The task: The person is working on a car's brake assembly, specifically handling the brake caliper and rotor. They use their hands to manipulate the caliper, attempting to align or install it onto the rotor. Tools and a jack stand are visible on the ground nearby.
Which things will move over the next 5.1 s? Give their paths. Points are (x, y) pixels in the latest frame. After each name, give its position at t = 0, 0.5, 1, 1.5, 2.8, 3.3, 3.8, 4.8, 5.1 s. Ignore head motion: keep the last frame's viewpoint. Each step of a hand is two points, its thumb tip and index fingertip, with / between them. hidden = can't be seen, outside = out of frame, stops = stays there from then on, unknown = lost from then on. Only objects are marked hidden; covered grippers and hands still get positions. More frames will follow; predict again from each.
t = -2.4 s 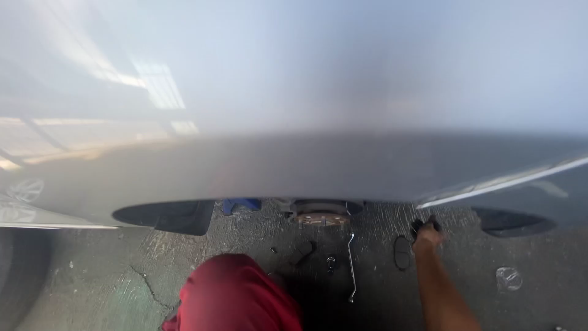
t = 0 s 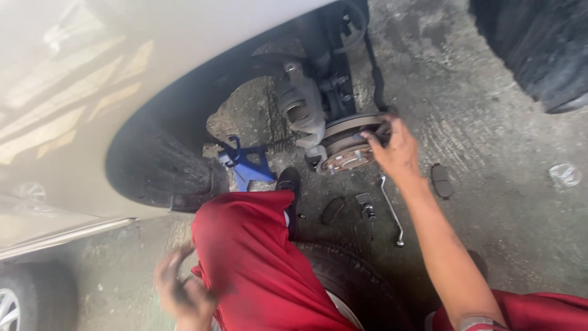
dark brake pad: (378, 135) (384, 138) (390, 140) (396, 143) (413, 153) (407, 152) (412, 152) (404, 152) (405, 154)
brake rotor with rusty hub: (350, 144) (360, 145) (370, 145) (379, 145) (399, 155) stops

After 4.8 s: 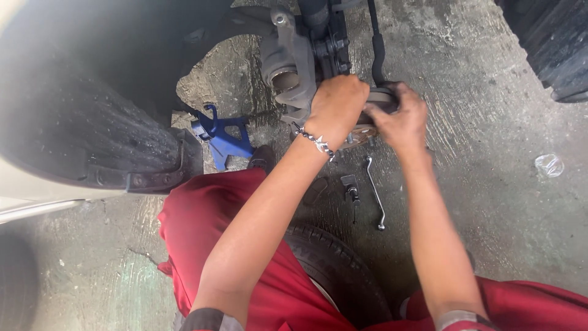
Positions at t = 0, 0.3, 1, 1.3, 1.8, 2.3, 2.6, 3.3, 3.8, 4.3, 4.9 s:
dark brake pad: (370, 110) (372, 114) (381, 105) (369, 112) (386, 114) (373, 114) (373, 111) (377, 106) (383, 112) (386, 114) (378, 112)
right hand: (371, 105)/(384, 87) (367, 111)/(384, 87) (373, 108)/(425, 90) (365, 114)/(426, 78) (374, 116)/(445, 66) (360, 118)/(424, 64) (360, 117)/(420, 64) (367, 112)/(429, 66) (375, 112)/(439, 70) (377, 112)/(440, 68) (363, 117)/(421, 65)

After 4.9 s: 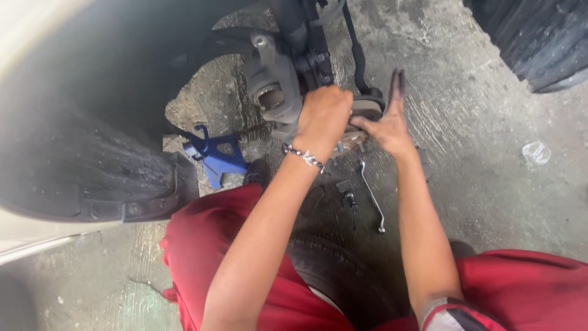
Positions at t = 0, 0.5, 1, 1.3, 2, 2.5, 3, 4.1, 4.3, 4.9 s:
dark brake pad: (361, 119) (361, 124) (369, 125) (373, 122) (368, 127) (359, 122) (368, 126) (372, 119) (365, 115) (363, 115)
right hand: (348, 125)/(397, 70) (350, 128)/(401, 74) (359, 127)/(403, 85) (366, 124)/(409, 87) (361, 122)/(405, 85) (347, 127)/(394, 72) (358, 130)/(405, 81) (365, 117)/(407, 82) (357, 120)/(397, 80) (354, 120)/(396, 78)

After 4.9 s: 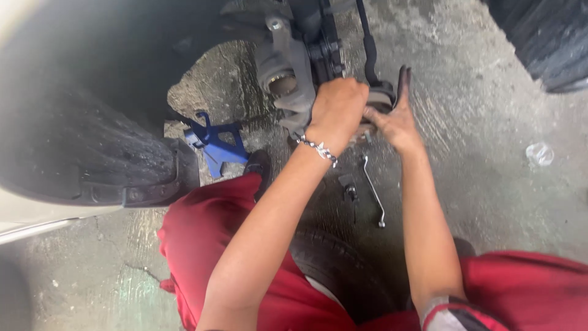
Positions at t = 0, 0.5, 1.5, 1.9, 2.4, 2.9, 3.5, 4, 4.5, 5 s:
dark brake pad: (372, 111) (378, 117) (370, 117) (394, 112) (395, 108) (386, 105) (383, 117) (373, 117) (384, 117) (381, 115)
left hand: (356, 105)/(355, 102) (353, 100)/(354, 99) (353, 101)/(353, 95) (350, 100)/(352, 99) (344, 104)/(348, 103) (350, 99)/(353, 98) (348, 105)/(351, 99) (356, 107)/(353, 99) (355, 112)/(355, 98) (356, 106)/(353, 97)
right hand: (363, 115)/(408, 75) (368, 119)/(423, 73) (355, 123)/(413, 55) (389, 112)/(431, 86) (396, 104)/(395, 101) (378, 105)/(394, 100) (377, 114)/(398, 96) (367, 119)/(389, 93) (373, 115)/(391, 97) (368, 112)/(386, 91)

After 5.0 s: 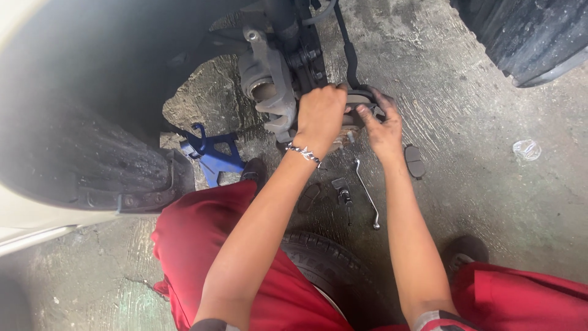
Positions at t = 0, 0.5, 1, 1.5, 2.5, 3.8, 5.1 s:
dark brake pad: (367, 111) (366, 113) (361, 111) (349, 115) (348, 118) (359, 117) (363, 111)
left hand: (341, 104)/(338, 97) (344, 105)/(336, 102) (339, 102)/(340, 99) (327, 107)/(330, 101) (329, 103)/(330, 99) (330, 95)/(333, 92) (340, 99)/(333, 99)
right hand: (354, 110)/(370, 88) (354, 109)/(366, 89) (351, 111)/(368, 87) (341, 116)/(366, 79) (331, 123)/(381, 73) (356, 118)/(398, 98) (361, 112)/(408, 93)

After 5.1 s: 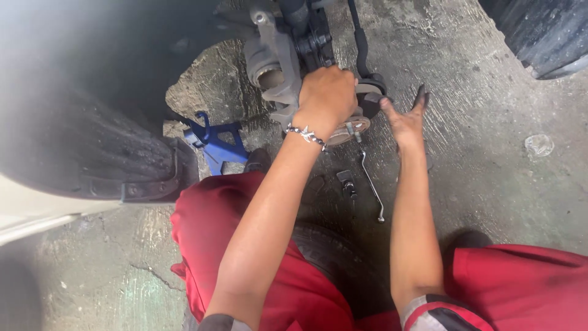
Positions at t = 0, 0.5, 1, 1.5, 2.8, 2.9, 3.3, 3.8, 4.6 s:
dark brake pad: (373, 101) (370, 102) (367, 101) (369, 104) (366, 110) (364, 109) (369, 106) stops
left hand: (351, 88)/(343, 88) (362, 78)/(343, 91) (338, 89)/(342, 83) (334, 87)/(340, 81) (339, 89)/(343, 84) (341, 88)/(344, 84) (339, 90)/(343, 84) (340, 89)/(343, 86) (348, 94)/(351, 87)
right hand: (371, 102)/(422, 82) (360, 96)/(415, 65) (361, 102)/(421, 61) (369, 104)/(429, 76) (362, 109)/(400, 91) (361, 108)/(402, 91) (365, 106)/(420, 78) (365, 106)/(415, 82) (362, 107)/(409, 80)

